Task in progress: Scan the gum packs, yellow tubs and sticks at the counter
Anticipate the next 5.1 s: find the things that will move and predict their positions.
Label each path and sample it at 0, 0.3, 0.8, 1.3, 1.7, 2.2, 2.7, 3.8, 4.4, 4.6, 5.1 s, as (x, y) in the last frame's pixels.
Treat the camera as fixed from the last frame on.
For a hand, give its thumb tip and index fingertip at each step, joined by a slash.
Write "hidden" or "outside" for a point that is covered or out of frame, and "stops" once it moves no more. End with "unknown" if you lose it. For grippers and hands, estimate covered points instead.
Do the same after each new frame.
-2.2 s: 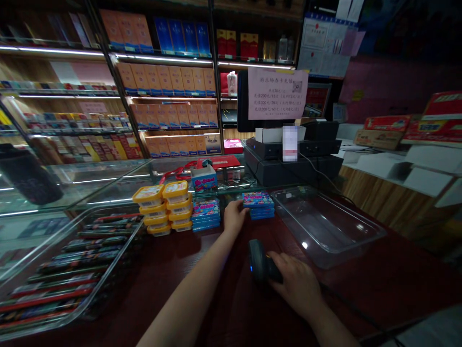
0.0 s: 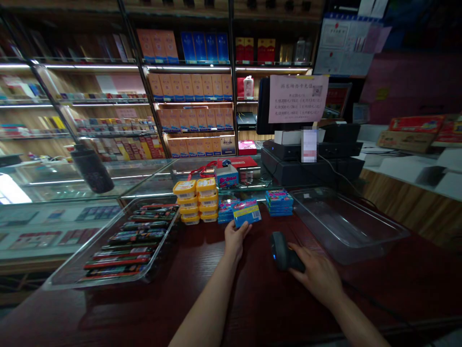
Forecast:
black barcode scanner: (283, 253) (286, 237) (284, 240) (280, 246) (280, 248) stops
blue gum pack: (247, 213) (244, 213) (246, 214) (246, 214) (249, 212) (278, 193) stops
blue gum pack: (227, 205) (227, 205) (227, 205) (227, 205) (227, 205) (227, 205) (227, 205) (227, 205) (233, 207) (234, 208) (241, 215)
left hand: (249, 222)/(244, 219) (248, 223)/(243, 218) (251, 224)/(245, 219) (251, 223)/(244, 220) (250, 220)/(245, 219) (273, 201)/(276, 202) (277, 203)/(275, 193) (236, 213)/(237, 206) (232, 215)/(233, 216) (233, 217)/(235, 218) (244, 222)/(239, 222)
right hand: (293, 267)/(288, 246) (287, 254)/(287, 245) (282, 258)/(284, 246) (286, 261)/(285, 245) (291, 262)/(288, 244) stops

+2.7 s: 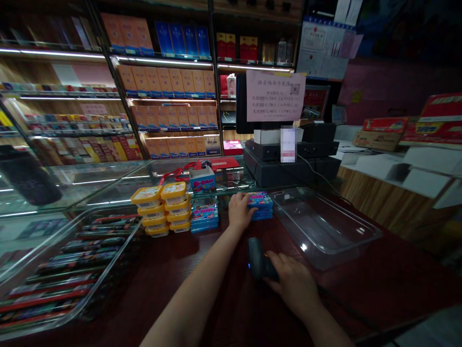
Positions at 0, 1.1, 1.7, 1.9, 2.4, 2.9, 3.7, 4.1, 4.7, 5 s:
blue gum pack: (204, 212) (204, 212) (209, 215) (209, 217) (215, 225) (214, 226) (214, 227) (216, 226) (246, 197) (263, 197)
left hand: (256, 209)/(254, 198) (210, 223)/(212, 215) (205, 225)/(208, 226) (206, 228)/(209, 229) (216, 235)/(213, 233) (219, 238)/(213, 231) (219, 238)/(213, 231) (218, 235)/(213, 231) (246, 204)/(251, 199) (261, 203)/(261, 203)
right hand: (271, 278)/(267, 255) (270, 277)/(268, 258) (270, 277)/(268, 259) (271, 277)/(268, 259) (269, 279)/(268, 258) (249, 279)/(254, 276) (251, 284)/(255, 265) (267, 276)/(264, 254) stops

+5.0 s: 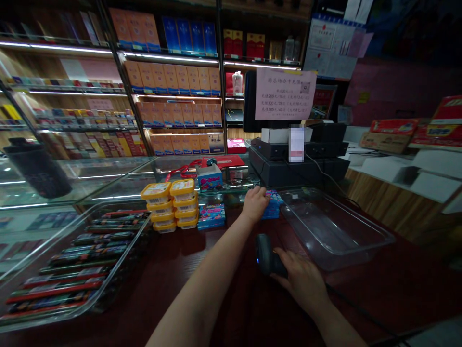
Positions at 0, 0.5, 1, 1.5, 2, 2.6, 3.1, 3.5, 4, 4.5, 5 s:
blue gum pack: (212, 212) (212, 212) (212, 212) (212, 212) (225, 219) (224, 222) (223, 223) (222, 223) (222, 222) (244, 228) (247, 232)
left hand: (269, 202)/(268, 202) (263, 204)/(262, 201) (257, 208)/(258, 203) (218, 225)/(218, 219) (219, 226)/(219, 225) (224, 235)/(218, 227) (224, 235)/(220, 227) (224, 235)/(219, 227) (225, 235)/(219, 228) (233, 236)/(237, 230) (244, 244)/(244, 234)
right hand: (276, 273)/(274, 252) (275, 272)/(275, 251) (276, 273)/(275, 252) (276, 273)/(276, 254) (276, 273)/(275, 254) (262, 275)/(265, 265) (261, 269)/(267, 275) (261, 271)/(266, 275) (269, 279)/(270, 256) (276, 278)/(276, 257) (277, 278)/(278, 256)

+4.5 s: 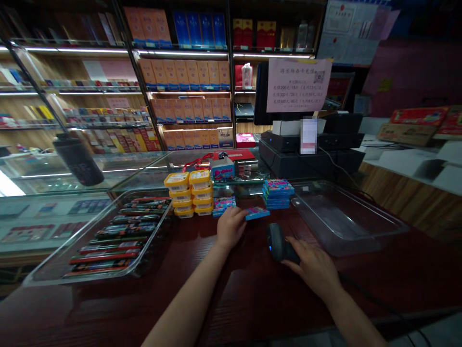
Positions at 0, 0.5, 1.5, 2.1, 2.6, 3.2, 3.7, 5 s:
blue gum pack: (256, 213) (258, 218) (280, 216) stops
blue gum pack: (224, 204) (224, 204) (224, 204) (233, 206) (238, 210) (238, 210) (238, 210) (267, 211)
left hand: (246, 220)/(249, 215) (256, 229)/(255, 220) (236, 213)/(236, 205) (232, 213)/(234, 212) (238, 220)/(233, 219) (238, 221)/(234, 217) (238, 221)/(233, 218) (267, 225)/(266, 208)
right hand: (285, 258)/(286, 240) (286, 258)/(287, 239) (288, 257)/(288, 240) (287, 258)/(288, 240) (281, 258)/(282, 241) (275, 252)/(278, 257) (278, 258)/(279, 241) (285, 262)/(285, 241)

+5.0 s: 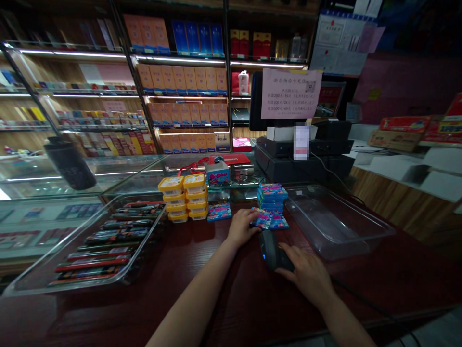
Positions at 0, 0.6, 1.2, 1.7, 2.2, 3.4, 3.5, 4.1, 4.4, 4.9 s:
blue gum pack: (261, 216) (271, 217) (273, 219) (273, 219) (273, 219) (273, 219) (273, 219) (273, 219) hidden hidden
blue gum pack: (219, 211) (219, 211) (222, 212) (231, 220) (230, 216) (229, 215) (230, 216) (268, 212) (274, 215) (273, 216)
left hand: (261, 229)/(260, 213) (265, 228)/(262, 221) (235, 221)/(229, 212) (236, 223)/(229, 216) (220, 216)/(223, 213) (230, 223)/(224, 214) (231, 223)/(225, 214) (256, 219)/(264, 214) (265, 223)/(271, 211) (265, 227)/(261, 223)

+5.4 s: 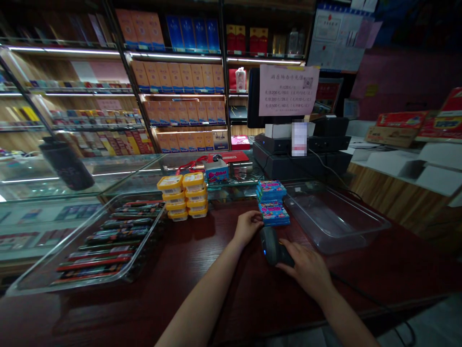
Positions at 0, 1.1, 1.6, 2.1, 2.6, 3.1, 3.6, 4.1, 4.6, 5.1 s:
black barcode scanner: (273, 247) (272, 251) (273, 248) (262, 239) (261, 243) (269, 246) (269, 248) stops
small yellow tub: (193, 180) (195, 180) (224, 207) (229, 216) (228, 216) (236, 216) (243, 204) (249, 201) stops
left hand: (264, 224)/(263, 216) (203, 184)/(198, 182) (219, 210)/(214, 210) (226, 217)/(223, 215) (227, 217)/(222, 216) (238, 221)/(233, 218) (240, 212)/(243, 207) (242, 210)/(244, 199) (195, 200)/(198, 197) (197, 202)/(199, 195)
right hand: (279, 262)/(279, 242) (279, 264)/(279, 246) (278, 263)/(278, 244) (263, 256)/(267, 262) (264, 261)/(264, 251) (276, 261)/(274, 241) (277, 260)/(275, 242) (279, 261)/(275, 243) stops

